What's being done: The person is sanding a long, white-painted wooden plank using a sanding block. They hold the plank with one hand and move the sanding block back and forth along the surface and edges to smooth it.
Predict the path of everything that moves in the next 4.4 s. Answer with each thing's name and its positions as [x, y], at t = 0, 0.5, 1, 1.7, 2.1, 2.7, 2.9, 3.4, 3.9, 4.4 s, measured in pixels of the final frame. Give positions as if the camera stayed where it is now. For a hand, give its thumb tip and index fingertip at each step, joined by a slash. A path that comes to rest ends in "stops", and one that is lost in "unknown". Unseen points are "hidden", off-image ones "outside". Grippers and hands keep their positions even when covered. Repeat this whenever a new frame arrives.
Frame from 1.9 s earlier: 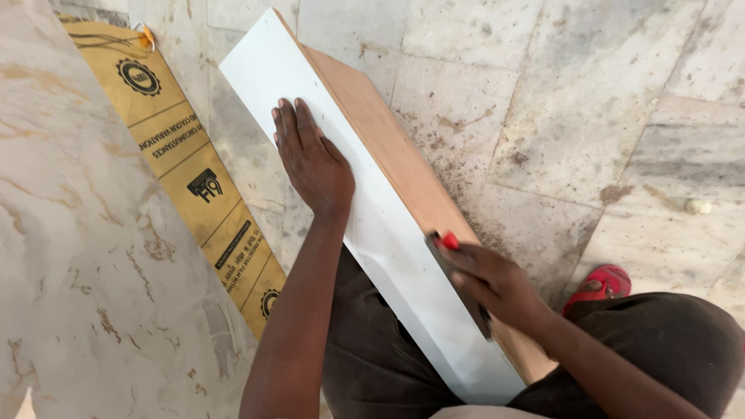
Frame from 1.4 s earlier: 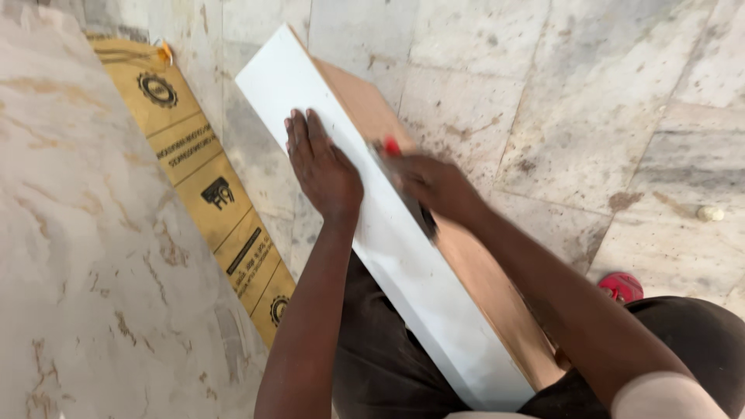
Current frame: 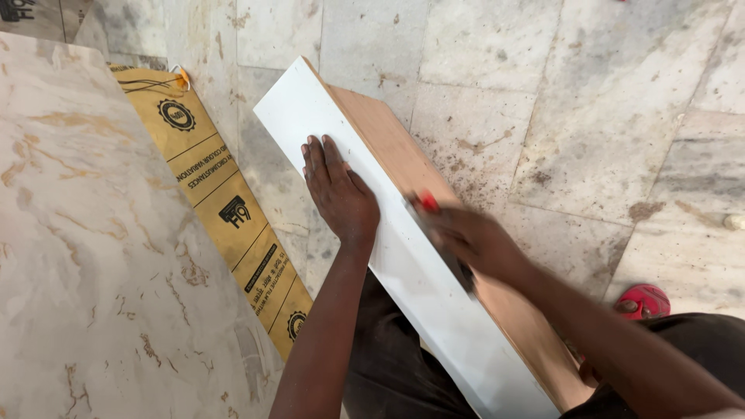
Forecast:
metal hand plane with red knob: [441, 241] [382, 153] [412, 195] [401, 172] [455, 257] [408, 191] [461, 280] [392, 167] [413, 196] [435, 240]
left hand: [343, 166]/[323, 138] [346, 167]/[329, 140] [345, 166]/[325, 137] [353, 170]/[334, 140] [351, 167]/[330, 138] [354, 176]/[333, 146] [356, 178]/[335, 148] [358, 177]/[338, 149] [351, 178]/[331, 147] [349, 173]/[327, 142]
right hand: [437, 236]/[422, 207] [375, 143]/[366, 120] [405, 188]/[393, 164] [393, 164]/[383, 143] [448, 256]/[435, 226] [401, 184]/[389, 159] [453, 273]/[438, 241] [388, 161]/[375, 133] [410, 189]/[396, 166] [430, 230]/[417, 200]

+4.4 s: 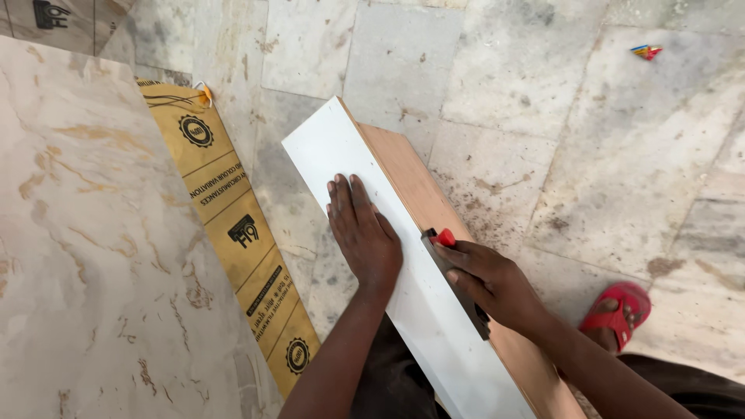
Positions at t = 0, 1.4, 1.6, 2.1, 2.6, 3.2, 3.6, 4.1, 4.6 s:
metal hand plane with red knob: [456, 282] [360, 140] [332, 102] [329, 95] [368, 133] [341, 108] [346, 105] [342, 99] [326, 84]
long white wooden plank assembly: [428, 291] [415, 254] [414, 250] [415, 257] [417, 258] [413, 263] [406, 256] [398, 260] [357, 255]
left hand: [371, 208]/[352, 178] [308, 123]/[283, 95] [309, 122]/[284, 93] [312, 125]/[288, 91] [308, 121]/[287, 88] [311, 123]/[290, 88] [316, 119]/[294, 85] [316, 120]/[290, 90] [325, 115]/[297, 78]
right hand: [451, 271]/[439, 240] [342, 121]/[326, 98] [315, 86]/[305, 65] [307, 74]/[297, 55] [350, 115]/[340, 93] [320, 85]/[312, 65] [324, 79]/[317, 60] [322, 74]/[316, 60] [303, 51]/[313, 56]

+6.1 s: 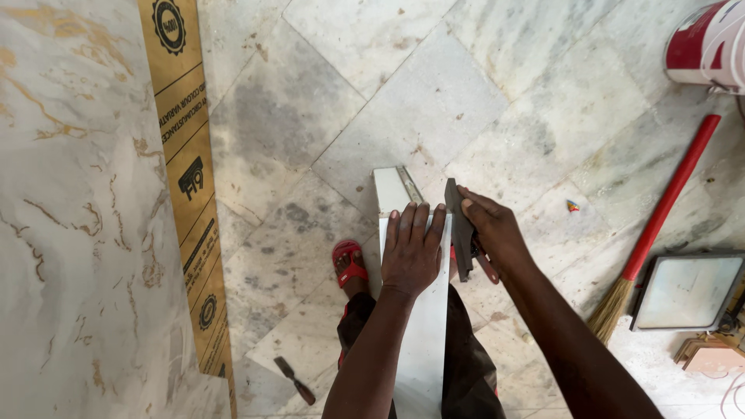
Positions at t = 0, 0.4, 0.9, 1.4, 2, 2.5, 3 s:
metal hand plane with red knob: [461, 230] [465, 236] [476, 232] [509, 207] [551, 194] [558, 192] [445, 48]
long white wooden plank assembly: [421, 367] [431, 372] [437, 359] [401, 344] [412, 376] [398, 358] [407, 287]
left hand: [437, 237]/[438, 206] [446, 238]/[444, 205] [452, 236]/[444, 203] [473, 235]/[466, 200] [496, 225]/[470, 195] [477, 202]/[459, 193] [479, 128]/[451, 131]
right hand: [465, 201]/[457, 191] [471, 204]/[462, 196] [480, 213]/[474, 193] [510, 182]/[485, 176] [551, 167]/[526, 162] [545, 169]/[531, 149] [426, 32]/[417, 45]

